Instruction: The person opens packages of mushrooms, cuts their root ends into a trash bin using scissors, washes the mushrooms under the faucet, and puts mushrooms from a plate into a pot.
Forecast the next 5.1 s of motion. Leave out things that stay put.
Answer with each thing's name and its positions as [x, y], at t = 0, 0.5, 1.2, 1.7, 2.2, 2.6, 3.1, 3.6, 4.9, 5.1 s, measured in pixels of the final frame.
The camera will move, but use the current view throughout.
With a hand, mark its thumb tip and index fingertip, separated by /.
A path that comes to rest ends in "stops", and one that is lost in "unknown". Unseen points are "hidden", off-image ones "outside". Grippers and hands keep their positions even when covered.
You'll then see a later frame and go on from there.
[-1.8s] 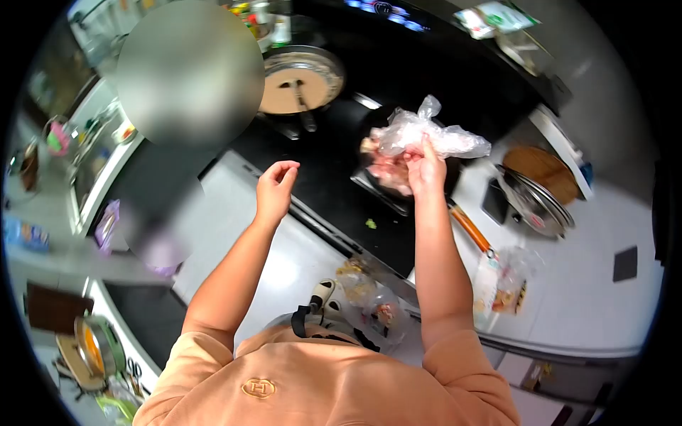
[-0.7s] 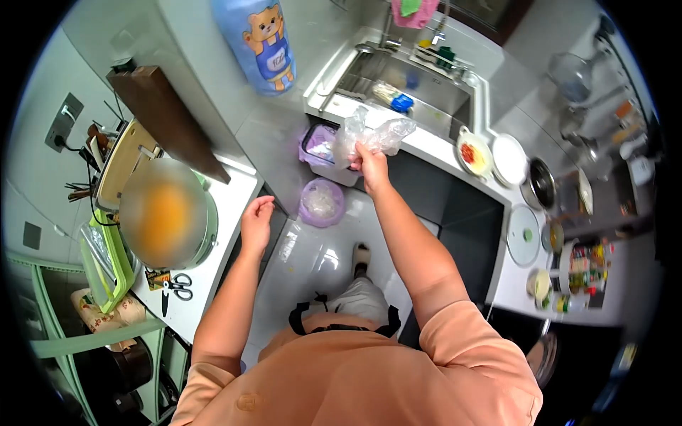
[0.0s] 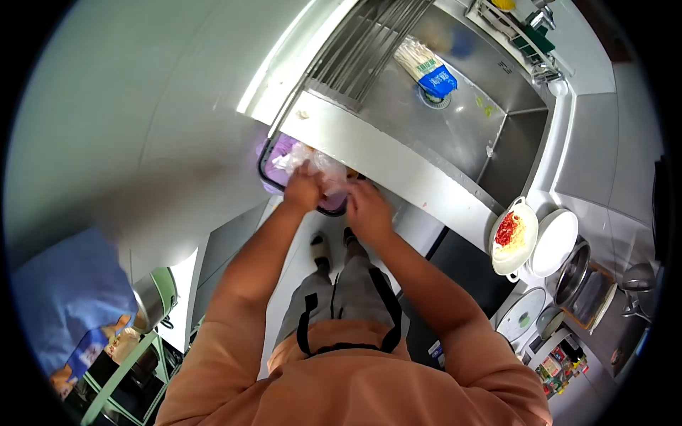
clear crumpled plastic bag: [320, 169] [303, 161] [334, 185] [334, 185] hidden hidden hidden hidden hidden hidden
left hand: [323, 183]/[320, 174] [306, 182]/[307, 178] [335, 178]/[332, 161] [417, 91]/[412, 74] [473, 2]/outside [489, 41]/[492, 51] [492, 45]/[504, 54] outside [517, 203]/[506, 202] [513, 199]/[504, 201]
right hand: [350, 197]/[346, 184] [312, 181]/[313, 179] [427, 207]/[446, 178] [491, 118]/[498, 96] [510, 85]/[509, 79] [494, 42]/[484, 40] [495, 46]/[495, 45] [497, 96]/[502, 89] [542, 289]/[545, 290] [529, 283]/[526, 283]

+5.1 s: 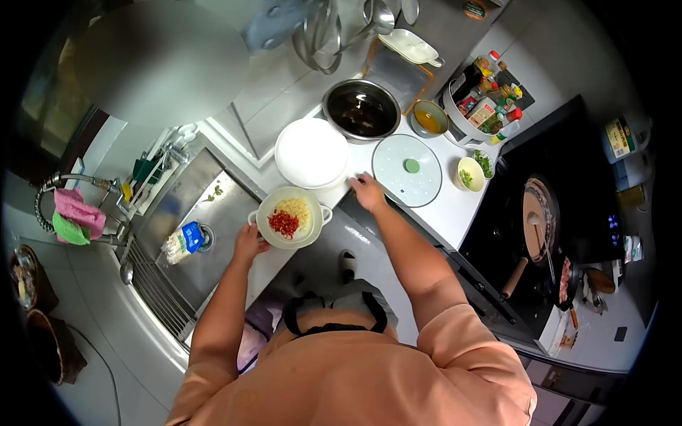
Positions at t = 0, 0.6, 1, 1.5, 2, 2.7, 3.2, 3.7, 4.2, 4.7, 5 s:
long-handled steel mesh skimmer: hidden [323, 17] [323, 17] [323, 17] [323, 17] [323, 17] [313, 17] [328, 21] [356, 20] [443, 61] [543, 217]
left hand: [253, 222]/[260, 225] [259, 196]/[251, 194] [375, 114]/[381, 94] [364, 51]/[370, 33] [360, 57]/[364, 46] outside outside outside outside [549, 146]/[547, 141] [548, 291]/[557, 295]
right hand: [353, 179]/[360, 176] [360, 159]/[364, 166] [404, 117]/[401, 98] [399, 8]/[397, 0] outside outside outside outside outside [572, 153]/[536, 162] [542, 308]/[535, 303]

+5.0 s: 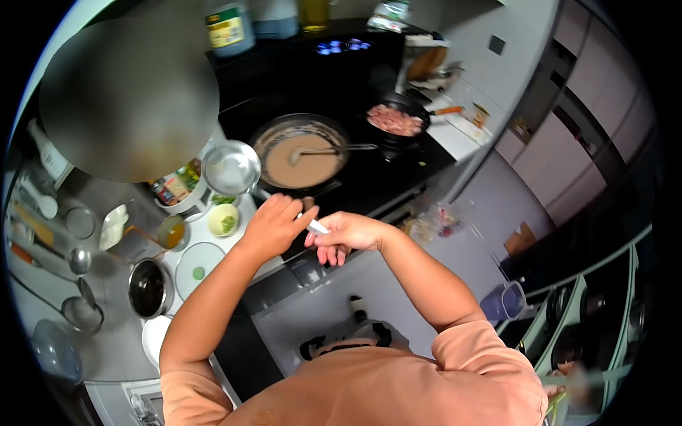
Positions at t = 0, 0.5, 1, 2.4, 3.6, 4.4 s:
long-handled steel mesh skimmer: [246, 183] [469, 133] [422, 124] [398, 113] [422, 117] [432, 133]
left hand: [298, 226]/[312, 209] [436, 183]/[437, 175] [405, 161]/[404, 160] [413, 143]/[412, 144] [422, 131]/[422, 133] [443, 144]/[443, 146]
right hand: [316, 240]/[310, 245] [488, 177]/[484, 177] [462, 124]/[453, 122] [433, 110]/[428, 110] [459, 133]/[455, 128] [458, 139]/[456, 140]

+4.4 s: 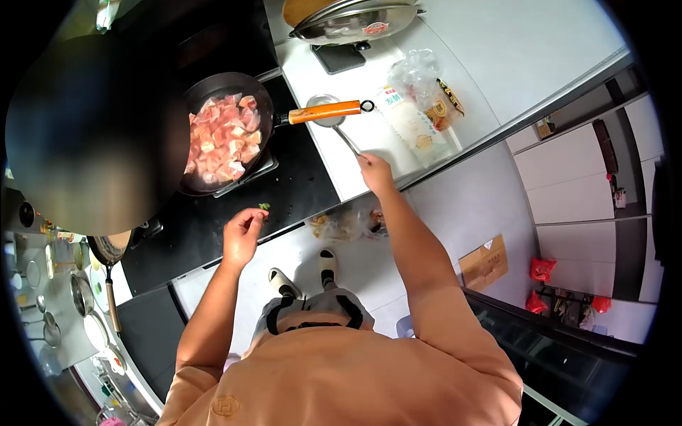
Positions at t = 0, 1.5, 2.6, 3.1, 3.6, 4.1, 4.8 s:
blue and clear package of white mushrooms: hidden [148, 393] [148, 393] [148, 396] [129, 395] [132, 394] [121, 383]
left hand: [261, 214]/[264, 214] outside [145, 413]/[145, 413] [144, 411]/[143, 410] [127, 405]/[127, 406] [130, 402]/[133, 394] [133, 404]/[135, 404]
right hand: [361, 158]/[364, 156] [139, 400]/[141, 395] [137, 395]/[136, 393] [140, 392]/[141, 392] [123, 392]/[124, 391] [126, 393]/[127, 392] [118, 388]/[116, 381]

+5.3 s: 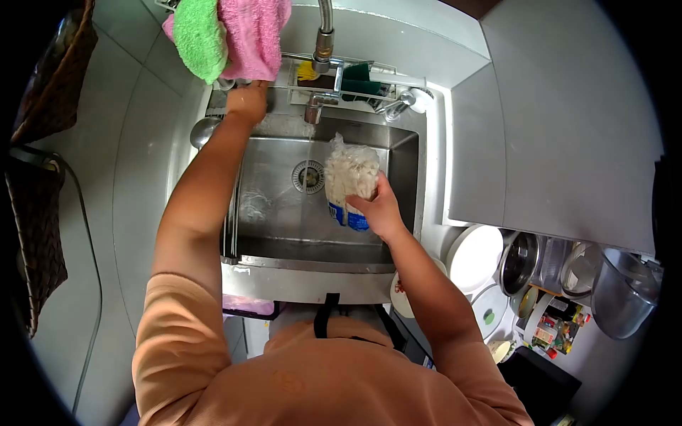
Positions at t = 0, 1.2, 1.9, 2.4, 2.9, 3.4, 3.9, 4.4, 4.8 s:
blue and clear package of white mushrooms: [352, 183] [330, 223] [309, 226] [308, 231] [316, 230] [335, 242] [347, 238] [329, 224] [344, 198]
left hand: [259, 103]/[266, 73] [315, 225]/[310, 226] [297, 215]/[299, 223] [274, 207]/[291, 214] [303, 221]/[301, 213] [322, 215]/[319, 222] [331, 233]/[316, 252] [294, 207]/[290, 214] [228, 199]/[245, 201]
right hand: [348, 197]/[359, 172] [345, 220]/[349, 212] [307, 210]/[317, 208] [319, 215]/[335, 199] [321, 204]/[317, 207] [338, 192]/[337, 205] [342, 173]/[351, 185] [315, 208]/[339, 213] [349, 188]/[352, 193]

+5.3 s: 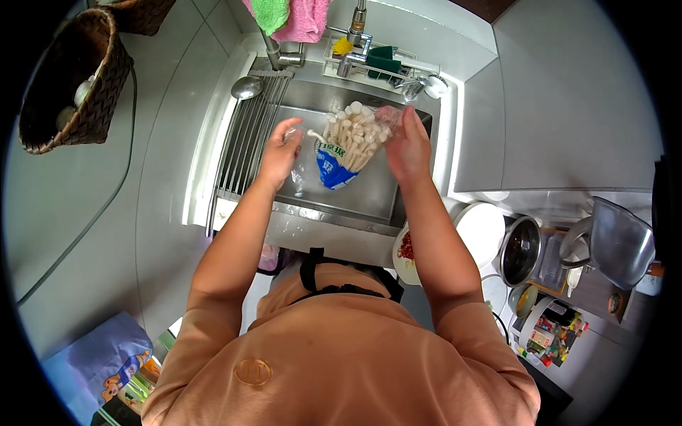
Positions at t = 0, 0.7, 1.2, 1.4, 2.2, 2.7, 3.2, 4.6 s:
blue and clear package of white mushrooms: [348, 145] [338, 129] [319, 128] [320, 126] [313, 120] [317, 124] [345, 135] [357, 147]
left hand: [302, 135]/[302, 125] [309, 134]/[326, 134] [313, 149]/[325, 143] [324, 158]/[323, 141] [295, 137]/[310, 130] [293, 139]/[311, 134] [315, 140]/[324, 142] [321, 133]/[329, 131]
right hand: [410, 108]/[390, 107] [352, 143]/[351, 136] [351, 142]/[348, 147] [350, 154]/[350, 158] [353, 149]/[352, 130] [345, 141]/[361, 130] [336, 141]/[347, 121] [347, 139]/[366, 113]

